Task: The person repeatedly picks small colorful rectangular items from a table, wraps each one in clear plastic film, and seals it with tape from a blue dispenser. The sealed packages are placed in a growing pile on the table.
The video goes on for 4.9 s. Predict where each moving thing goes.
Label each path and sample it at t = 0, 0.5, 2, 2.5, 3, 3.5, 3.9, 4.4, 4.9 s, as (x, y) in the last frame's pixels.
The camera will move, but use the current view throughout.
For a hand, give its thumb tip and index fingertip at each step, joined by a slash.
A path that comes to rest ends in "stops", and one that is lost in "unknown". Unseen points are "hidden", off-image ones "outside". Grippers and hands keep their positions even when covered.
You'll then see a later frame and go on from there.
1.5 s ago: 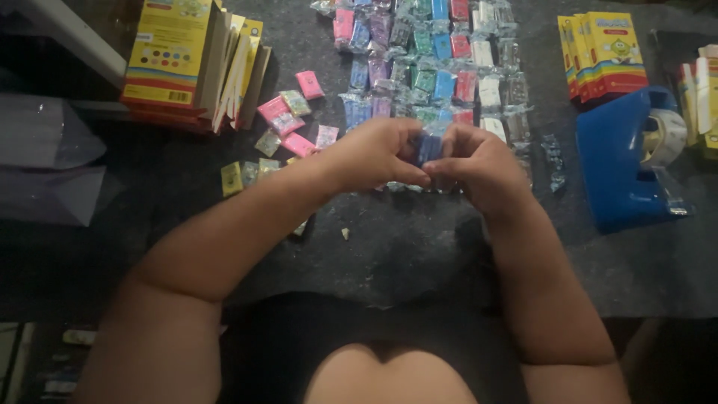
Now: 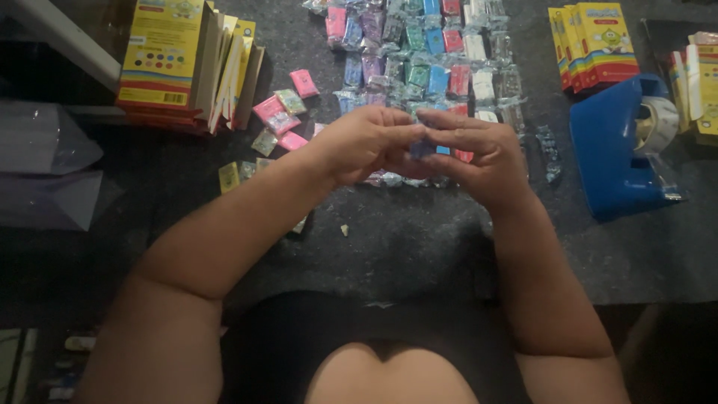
dark blue clay block in clear wrapper: (421, 146) (423, 141) (440, 154) (436, 151) (427, 138) (381, 147) (377, 151) (371, 147) (370, 137)
strip of clear tape: hidden hidden (668, 175) (595, 178) (509, 181) (406, 185) (378, 175) (375, 157) hidden
left hand: (423, 130)/(432, 138) (421, 141)/(421, 144) (438, 155)/(443, 164) (435, 150)/(442, 157) (420, 139)/(432, 139) (373, 139)/(376, 138) (367, 140)/(366, 142) (370, 143)/(369, 144) (372, 139)/(376, 138)
right hand: (421, 161)/(422, 134) (417, 161)/(423, 133) (692, 169)/(692, 175) (678, 213)/(691, 222) (707, 230)/(711, 234) (410, 194)/(410, 182) (384, 182)/(386, 174) (373, 163)/(382, 149) (368, 151)/(380, 139)

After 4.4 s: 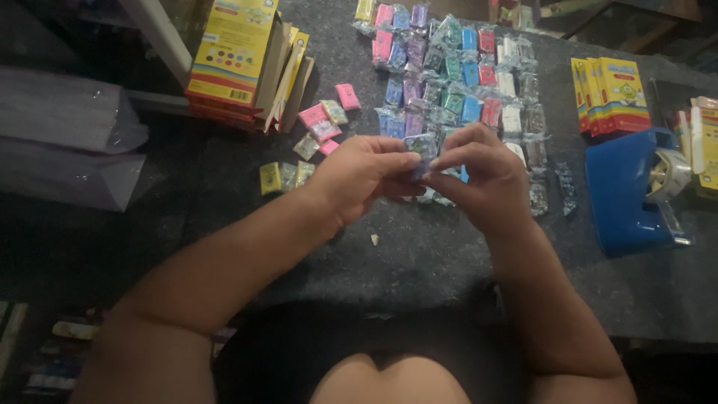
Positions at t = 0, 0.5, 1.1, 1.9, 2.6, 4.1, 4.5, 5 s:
dark blue clay block in clear wrapper: (421, 163) (419, 153) (428, 161) (400, 152) (397, 159) hidden hidden hidden
left hand: (418, 159)/(416, 159) (419, 155)/(422, 154) (428, 176)/(425, 175) (403, 156)/(404, 159) (405, 184)/(407, 178) (328, 132)/(337, 146) (332, 161)/(327, 158) (430, 159)/(428, 178)
right hand: (422, 177)/(434, 165) (418, 166)/(431, 156) (425, 175)/(437, 147) (400, 167)/(406, 145) (399, 159)/(406, 154) (571, 159)/(588, 148) (452, 140)/(453, 134) (454, 105)/(457, 103)

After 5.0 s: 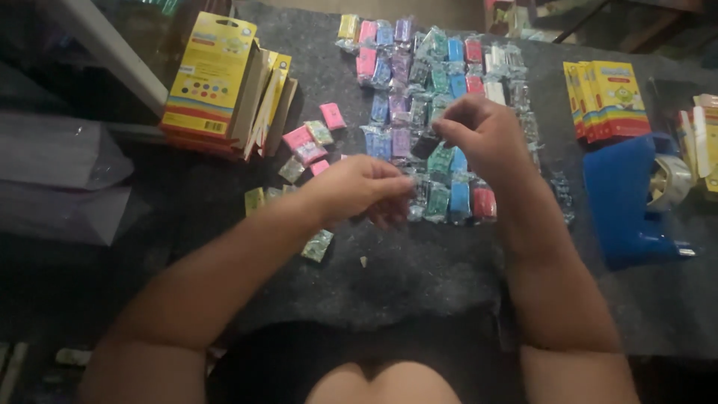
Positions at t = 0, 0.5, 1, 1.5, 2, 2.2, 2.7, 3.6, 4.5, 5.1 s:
black clay block in clear wrapper: (425, 145) (403, 169) (421, 169) (418, 179) (409, 182) (406, 180) (404, 174) (411, 167) (394, 196) (394, 198)
left hand: (412, 182)/(412, 200) (410, 161)/(403, 171) (422, 196)/(424, 192) (420, 198)/(425, 192) (419, 183)/(424, 183) (415, 179)/(421, 181) (408, 169)/(416, 170) (405, 162)/(413, 164) (386, 201)/(390, 199) (384, 203)/(391, 205)
right hand: (437, 122)/(441, 120) (411, 195)/(403, 196) (408, 188)/(433, 164) (423, 170)/(429, 168) (414, 171)/(414, 170) (413, 177)/(407, 174) (417, 172)/(411, 169) (415, 181)/(409, 177) (697, 225)/(697, 226) (696, 225)/(705, 227)

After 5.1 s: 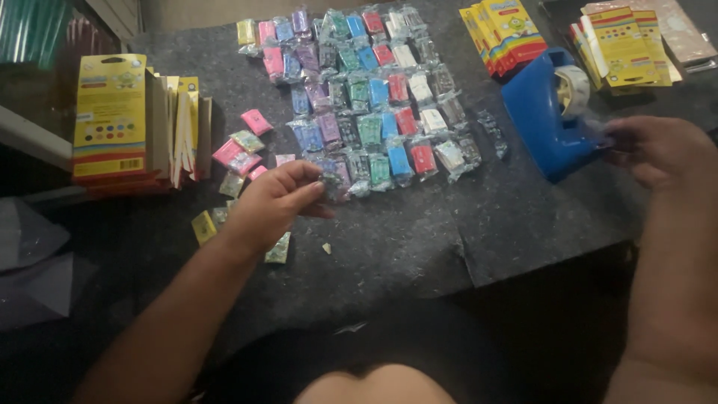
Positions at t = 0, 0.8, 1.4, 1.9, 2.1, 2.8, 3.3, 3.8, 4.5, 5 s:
strip of clear tape: (596, 132) hidden hidden (348, 197) (328, 187) (332, 183) hidden hidden hidden hidden
left hand: (323, 190)/(330, 190) (322, 188)/(327, 186) (321, 185)/(326, 179) (321, 177)/(318, 164) (321, 175)/(319, 161) (329, 183)/(326, 168) (336, 195)/(331, 180) (348, 205)/(333, 187) (258, 184)/(242, 166) (288, 163)/(286, 157)
right hand: (611, 123)/(619, 122) (611, 151)/(617, 154) (616, 176)/(620, 171) (368, 207)/(360, 197) (335, 191)/(336, 181) (328, 180)/(336, 173) (332, 185)/(342, 173) (322, 204)/(344, 215) (303, 157)/(322, 151) (316, 147)/(321, 139)

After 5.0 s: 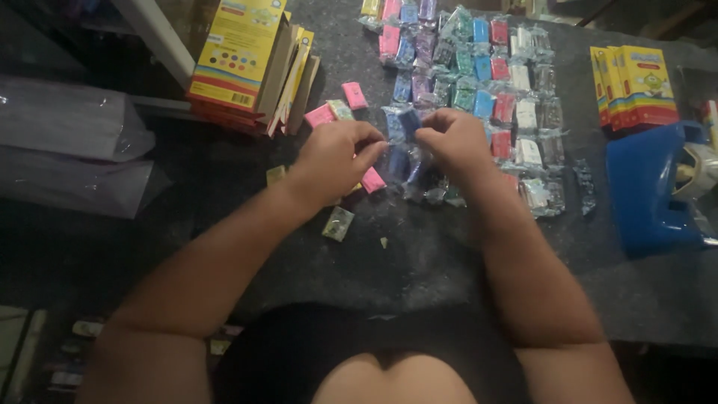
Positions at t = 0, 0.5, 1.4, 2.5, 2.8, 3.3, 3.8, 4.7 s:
blue clay block in clear wrapper: (409, 122) (380, 136) (370, 134) (398, 143) (395, 149) (394, 164) (377, 168) (394, 156)
left hand: (384, 144)/(383, 138) (383, 126)/(387, 117) (366, 108)/(369, 107) (397, 160)/(397, 148) (399, 161)/(401, 152) (393, 150)/(399, 150) (394, 136)/(386, 149) (393, 142)/(394, 139)
right hand: (410, 137)/(415, 130) (382, 165)/(385, 147) (385, 176)/(395, 183) (403, 140)/(404, 124) (394, 149)/(394, 138) (393, 171)/(395, 139) (388, 171)/(389, 151) (411, 136)/(413, 138)

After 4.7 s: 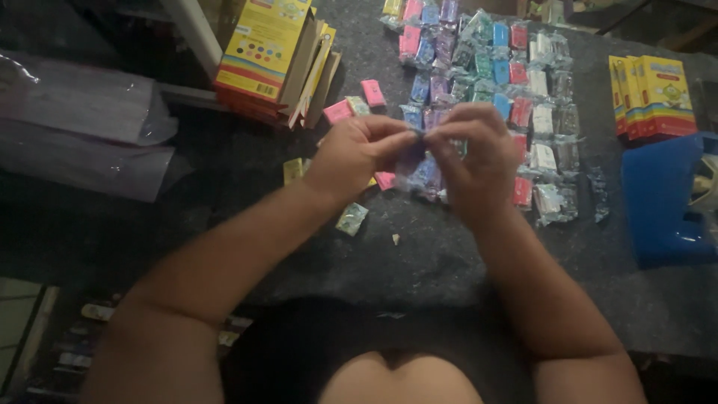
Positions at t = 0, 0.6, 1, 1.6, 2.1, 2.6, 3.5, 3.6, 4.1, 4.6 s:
blue clay block in clear wrapper: (413, 151) (412, 142) (426, 140) (425, 147) (445, 168) (469, 197) (450, 176) (451, 174) (451, 179) (452, 180)
strip of clear tape: hidden hidden hidden hidden hidden hidden (711, 232) outside (716, 264) (625, 232)
left hand: (414, 137)/(413, 135) (410, 127)/(412, 129) (417, 139)/(419, 138) (417, 142)/(421, 142) (435, 175)/(433, 132) (465, 194)/(476, 166) (447, 173)/(457, 155) (447, 173)/(458, 155) (449, 178)/(459, 161) (452, 182)/(461, 164)
right hand: (431, 132)/(433, 134) (407, 157)/(406, 157) (413, 156)/(434, 127) (417, 167)/(429, 141) (433, 180)/(446, 157) (498, 212)/(516, 185) outside outside outside (688, 263)/(667, 263)

